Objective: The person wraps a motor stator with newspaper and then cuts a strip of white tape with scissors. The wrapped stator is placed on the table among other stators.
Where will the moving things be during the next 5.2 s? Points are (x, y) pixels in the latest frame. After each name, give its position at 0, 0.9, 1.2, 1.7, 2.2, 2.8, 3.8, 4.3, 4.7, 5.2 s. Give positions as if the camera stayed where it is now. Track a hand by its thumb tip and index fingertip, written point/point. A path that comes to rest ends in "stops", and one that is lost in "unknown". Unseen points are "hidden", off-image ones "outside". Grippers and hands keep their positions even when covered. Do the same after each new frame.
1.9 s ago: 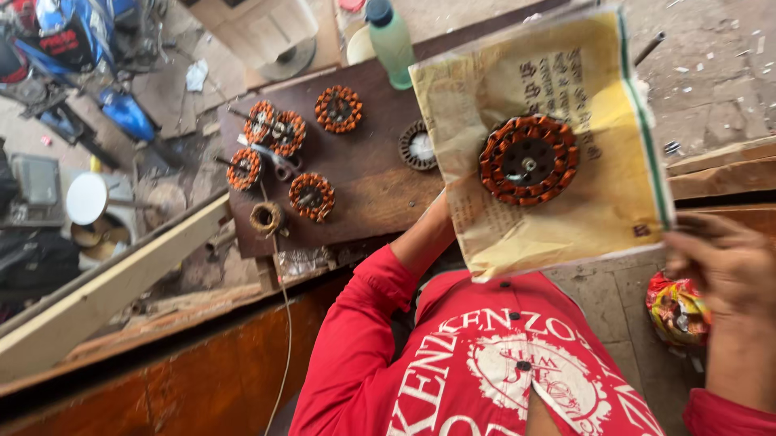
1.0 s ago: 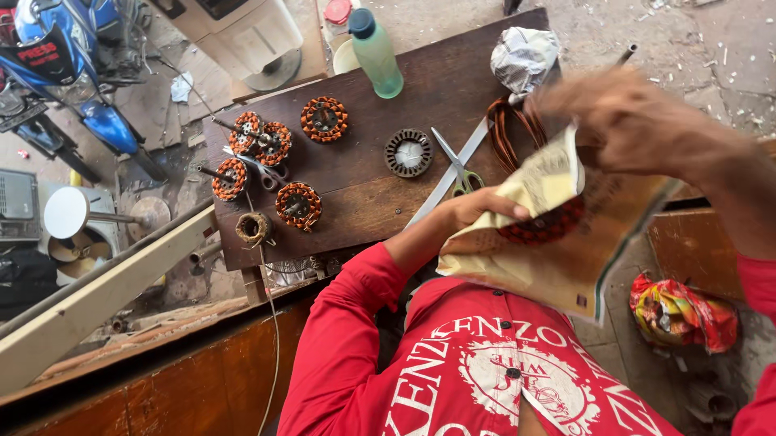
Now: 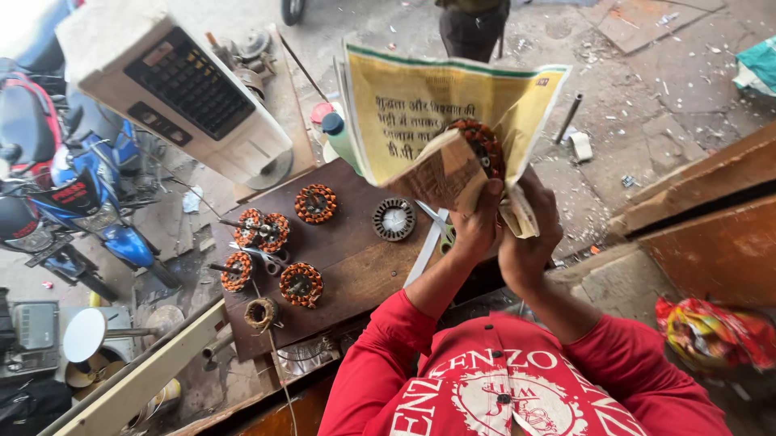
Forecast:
copper-wound motor stator with shaft: (478, 151) (423, 209) (390, 241) (397, 222) (403, 209) (409, 228) (423, 233) (421, 229) (418, 224) (411, 231)
yellow printed newspaper sheet: (451, 133) (413, 181) (375, 220) (364, 207) (379, 190) (403, 221) (425, 233) (421, 227) (418, 222) (411, 229)
left hand: (495, 187)/(493, 181) (435, 249)/(438, 236) (404, 274)/(402, 261) (413, 261)/(409, 240) (416, 250)/(423, 234) (413, 270)/(432, 243) (399, 247)/(434, 226) (395, 240)/(434, 224) (405, 254)/(410, 208) (422, 250)/(409, 231)
right hand: (506, 207)/(517, 190) (459, 220)/(458, 207) (470, 168)/(479, 152) (423, 258)/(421, 215) (435, 220)/(431, 182) (422, 238)/(410, 204) (435, 263)/(435, 219) (441, 240)/(432, 226) (434, 239)/(441, 222) (434, 250)/(425, 228)

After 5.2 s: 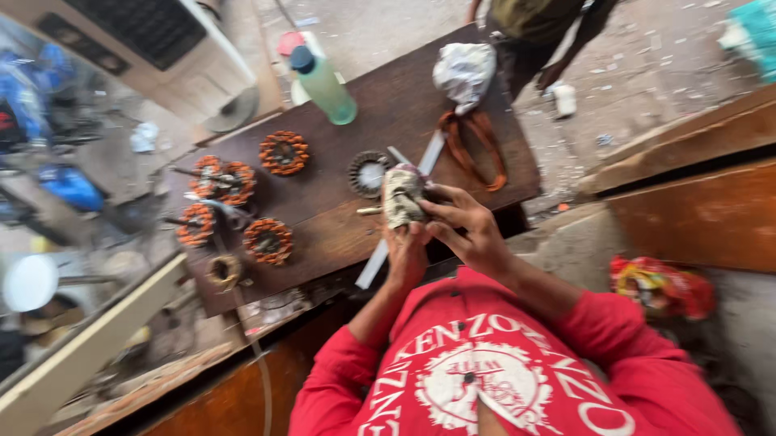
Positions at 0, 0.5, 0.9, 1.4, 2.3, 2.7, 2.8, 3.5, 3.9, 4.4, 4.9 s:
copper-wound motor stator with shaft: (404, 201) (416, 210) (416, 206) (416, 203) (434, 203) (450, 99) (458, 70) (482, 52) (502, 58) (479, 47) (479, 47)
yellow printed newspaper sheet: (404, 199) (417, 207) (416, 203) (418, 200) (430, 197) (448, 100) (457, 68) (482, 53) (500, 59) (479, 49) (479, 49)
left hand: (414, 223)/(401, 197) (434, 227)/(393, 191) (418, 228)/(401, 190) (429, 221)/(393, 187) (418, 197)/(423, 199) (359, 201)/(336, 197) (363, 203)/(338, 196) (381, 200)/(354, 191) (384, 201)/(356, 190) (382, 188)/(355, 177) (380, 187)/(353, 176)
right hand: (428, 227)/(421, 203) (437, 214)/(438, 204) (449, 232)/(435, 212) (442, 216)/(443, 197) (445, 164)/(434, 190) (487, 62)/(464, 86) (496, 34)/(484, 68) (472, 101)/(519, 47) (488, 100)/(515, 31) (485, 180)/(503, 155) (441, 203)/(441, 191)

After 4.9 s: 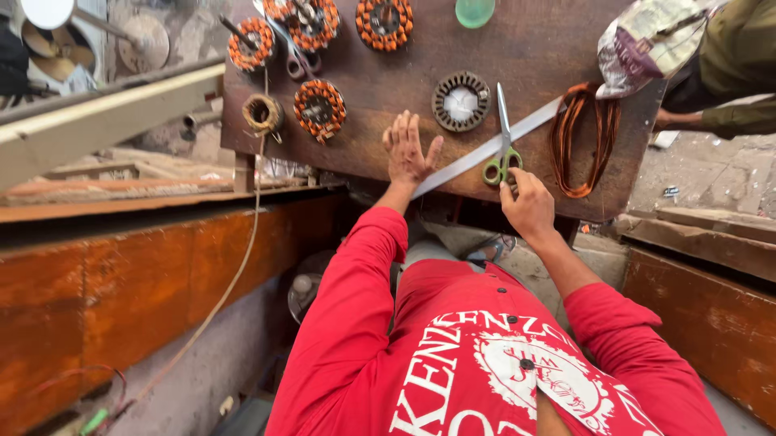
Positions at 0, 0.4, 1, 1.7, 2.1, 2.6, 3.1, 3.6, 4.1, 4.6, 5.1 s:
left hand: (440, 139)/(415, 114) (407, 180)/(385, 171) (437, 169)/(424, 157) (440, 173)/(426, 161) (440, 171)/(427, 158) (439, 176)/(426, 163) (445, 174)/(431, 163) (441, 169)/(426, 158) (437, 169)/(422, 158) (436, 175)/(422, 163) (426, 171)/(415, 160)
right hand: (504, 186)/(510, 173) (588, 82)/(587, 75) (548, 116)/(574, 105) (541, 123)/(568, 114) (548, 111)/(565, 106) (559, 103)/(588, 86) (552, 111)/(577, 92) (547, 106)/(574, 85) (548, 98)/(569, 75) outside (541, 101)/(579, 55)

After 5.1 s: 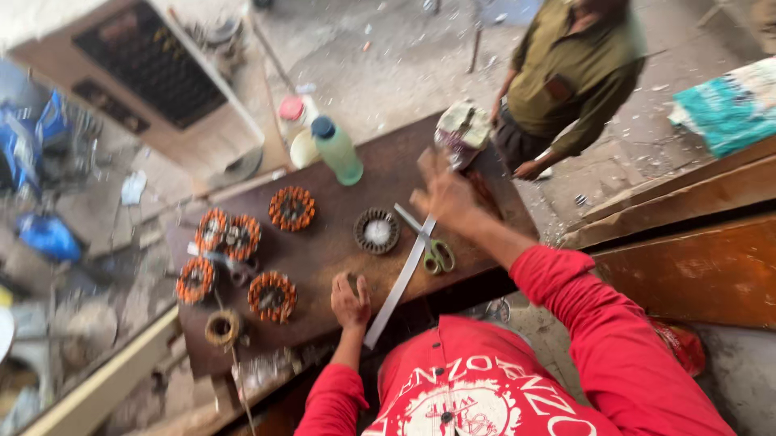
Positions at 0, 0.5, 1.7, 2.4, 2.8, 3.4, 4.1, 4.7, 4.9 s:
green-handled scissors: (428, 243) (421, 217) (383, 326) (380, 322) (395, 329) (423, 271) (423, 267) stops
long white tape strip: (403, 279) (401, 242) stops
small white tape piece: hidden hidden hidden hidden hidden hidden hidden (369, 268) (380, 299)
left hand: (360, 276)/(347, 270) (349, 300)/(355, 300) (366, 293)/(367, 284) (364, 292)/(365, 284) (360, 292)/(361, 284) (390, 218)/(386, 212) (390, 210)/(394, 205) (366, 269)/(366, 261) (375, 302)/(366, 294)
right hand: (417, 194)/(427, 154) (429, 240)/(438, 220) (397, 342)/(391, 315) (395, 341)/(388, 313) (410, 345)/(402, 314) (452, 285)/(437, 258) (450, 284)/(434, 257) (453, 282)/(439, 253) (456, 279)/(443, 248)

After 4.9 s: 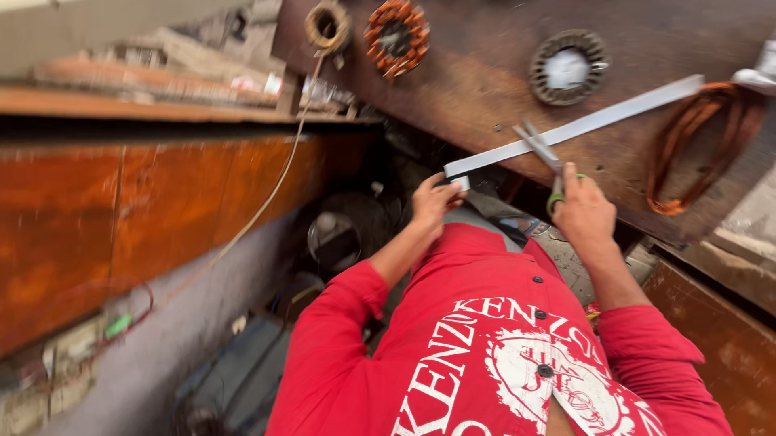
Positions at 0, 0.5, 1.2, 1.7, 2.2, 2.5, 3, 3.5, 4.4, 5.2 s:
green-handled scissors: (550, 163) (560, 168) (482, 207) (477, 198) (474, 199) (473, 197) (499, 170) (615, 137) (675, 58) (537, 150)
long white tape strip: (575, 127) (575, 130) (588, 123) (591, 121) (588, 119) (584, 116) (579, 108) stops
small white tape piece: (461, 183) (459, 170) (462, 169) (461, 168) (458, 169) (455, 169) (476, 189) (575, 158) (638, 75) (554, 144)
left hand: (455, 183)/(446, 171) (456, 171)/(458, 166) (459, 170)/(460, 166) (457, 169)/(458, 167) (455, 170)/(455, 168) (452, 170)/(452, 168) (470, 192)/(471, 191) (526, 65)/(518, 64) (495, 79)/(478, 68) (516, 172)/(517, 170)
right hand: (560, 202)/(570, 162) (560, 207)/(574, 169) (484, 234)/(484, 205) (477, 225)/(477, 194) (474, 224)/(474, 193) (473, 226)/(471, 194) (486, 201)/(496, 165) (574, 165)/(602, 136) (654, 84)/(658, 49) (531, 177)/(529, 142)

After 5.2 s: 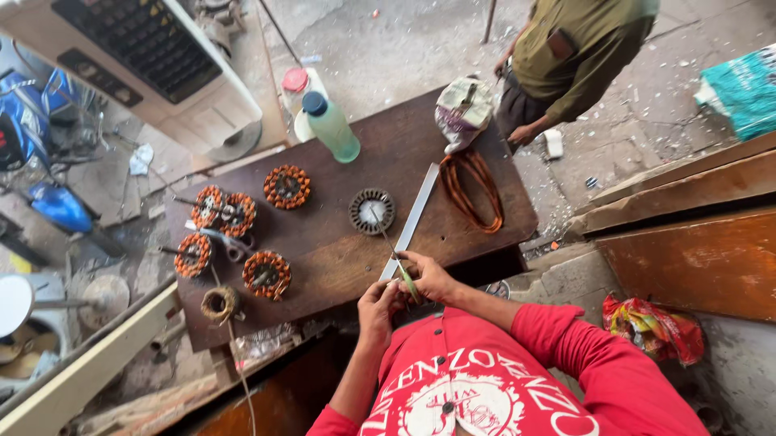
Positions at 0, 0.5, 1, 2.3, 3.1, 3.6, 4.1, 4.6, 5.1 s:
green-handled scissors: (399, 263) (396, 265) (394, 267) (373, 232) (401, 275) (397, 246) (439, 212) (405, 219) (379, 224)
long white tape strip: (412, 219) (407, 226) (394, 229) (410, 195) (413, 191) (400, 186) (400, 186) (404, 185) (409, 193)
small white tape piece: (401, 258) (390, 291) (387, 286) (375, 259) (374, 259) (383, 267) (418, 235) (393, 247) (380, 252)
left hand: (392, 286)/(395, 282) (380, 294)/(381, 290) (354, 301)/(356, 298) (372, 263)/(372, 257) (369, 261)/(370, 256) (376, 267)/(377, 264) (383, 171)/(377, 168) (363, 250)/(365, 253) (375, 256)/(375, 251)
right hand: (401, 288)/(394, 257) (396, 286)/(393, 257) (390, 282)/(384, 250) (375, 258)/(373, 226) (404, 298)/(397, 275) (395, 277)/(389, 247) (424, 233)/(430, 207) (400, 247)/(400, 217) (380, 249)/(375, 221)

